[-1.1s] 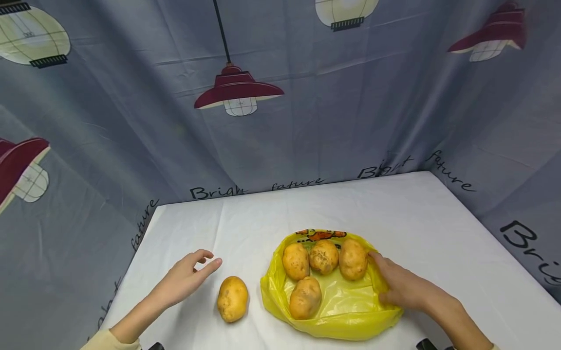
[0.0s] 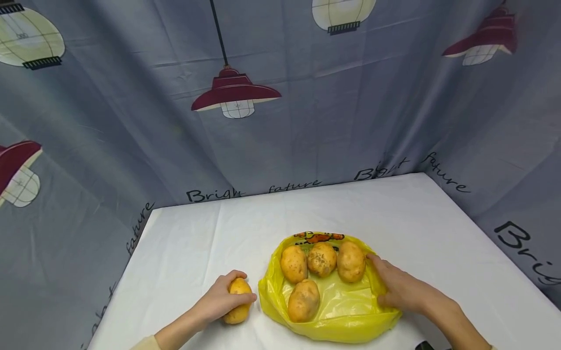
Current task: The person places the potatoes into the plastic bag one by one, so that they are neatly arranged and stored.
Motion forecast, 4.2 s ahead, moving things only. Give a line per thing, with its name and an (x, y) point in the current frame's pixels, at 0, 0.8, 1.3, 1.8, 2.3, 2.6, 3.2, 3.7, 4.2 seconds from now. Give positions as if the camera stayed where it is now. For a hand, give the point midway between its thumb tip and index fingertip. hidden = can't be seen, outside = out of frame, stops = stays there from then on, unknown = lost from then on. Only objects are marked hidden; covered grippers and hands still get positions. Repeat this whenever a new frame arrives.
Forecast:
yellow potato: (236, 300) (236, 290) (258, 271) (299, 270) (343, 281) (350, 288) (354, 303) stops
left hand: (258, 288) (256, 282) (277, 266) (318, 268) (361, 290) (370, 299) (374, 317) (375, 314) unknown

